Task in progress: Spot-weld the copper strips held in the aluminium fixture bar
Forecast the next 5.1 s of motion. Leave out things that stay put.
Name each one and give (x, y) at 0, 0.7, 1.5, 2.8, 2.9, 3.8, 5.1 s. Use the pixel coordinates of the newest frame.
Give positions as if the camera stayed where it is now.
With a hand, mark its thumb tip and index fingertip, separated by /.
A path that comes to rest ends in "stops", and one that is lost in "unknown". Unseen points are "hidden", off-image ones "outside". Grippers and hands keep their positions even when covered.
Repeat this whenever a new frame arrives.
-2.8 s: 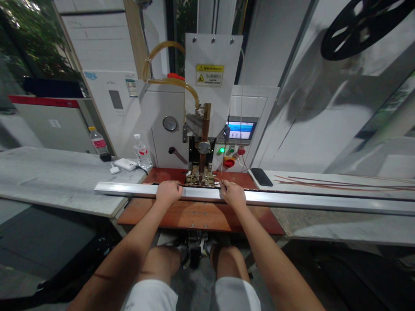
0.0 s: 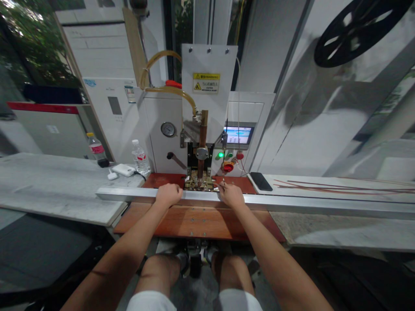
left hand: (180, 189)/(178, 192) (180, 189)/(178, 192) (180, 189)/(178, 192) (171, 184)/(175, 184) (170, 184)/(174, 184) (170, 189)/(169, 191) (170, 190)/(168, 192)
right hand: (219, 186)/(221, 186) (219, 185)/(220, 185) (209, 185)/(211, 186) stops

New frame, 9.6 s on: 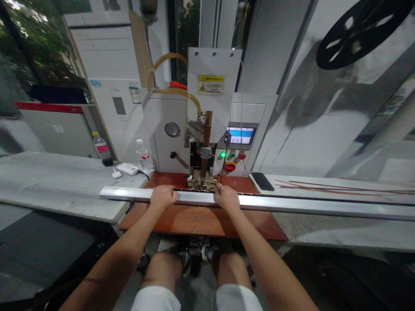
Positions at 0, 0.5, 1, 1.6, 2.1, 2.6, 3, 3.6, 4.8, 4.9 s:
left hand: (174, 192)/(174, 190) (175, 192)/(175, 190) (176, 192)/(176, 190) (177, 192)/(177, 190) (178, 192)/(178, 191) (179, 192)/(179, 190) (179, 192)/(179, 190) (181, 192)/(180, 190) stops
right hand: (215, 188)/(217, 188) (217, 188)/(218, 188) (218, 189)/(220, 190) (219, 188)/(221, 190) (220, 188)/(222, 189) (220, 188)/(222, 189) (220, 189)/(223, 190) (222, 189)/(224, 189) stops

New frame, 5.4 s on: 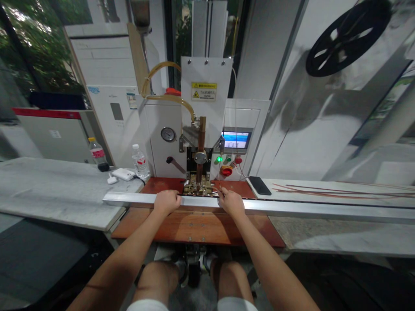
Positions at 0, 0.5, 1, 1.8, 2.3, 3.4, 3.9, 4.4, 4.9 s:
left hand: (179, 196)/(178, 197) (178, 196)/(176, 198) (178, 196)/(176, 199) (179, 194)/(177, 196) (178, 194)/(177, 197) (178, 194)/(177, 197) (178, 194)/(179, 194) (171, 194)/(171, 195) (171, 193)/(170, 196)
right hand: (219, 192)/(222, 193) (218, 192)/(220, 191) (218, 191)/(220, 192) (218, 190)/(220, 190) (218, 189)/(219, 190) (208, 190)/(210, 191) stops

